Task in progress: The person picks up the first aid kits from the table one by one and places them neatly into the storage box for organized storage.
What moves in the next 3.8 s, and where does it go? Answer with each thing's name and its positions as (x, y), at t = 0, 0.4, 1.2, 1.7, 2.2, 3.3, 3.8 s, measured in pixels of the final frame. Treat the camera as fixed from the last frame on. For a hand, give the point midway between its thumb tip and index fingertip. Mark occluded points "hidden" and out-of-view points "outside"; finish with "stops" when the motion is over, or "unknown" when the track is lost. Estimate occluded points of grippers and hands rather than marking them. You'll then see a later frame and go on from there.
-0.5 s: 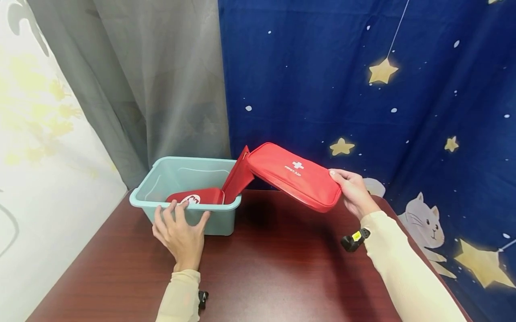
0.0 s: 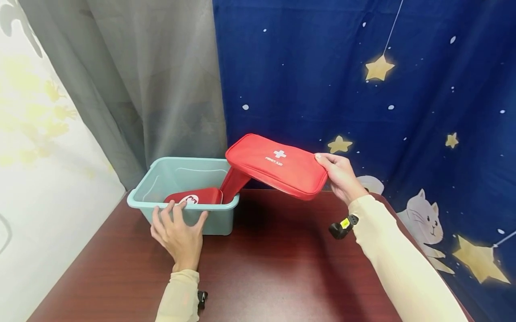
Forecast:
large red first aid kit with white cross: (276, 165) (260, 166) (236, 173) (229, 178) (225, 178) (195, 191) (195, 191)
right hand: (311, 156) (294, 150) (261, 148) (249, 152) (246, 150) (266, 160) (284, 174)

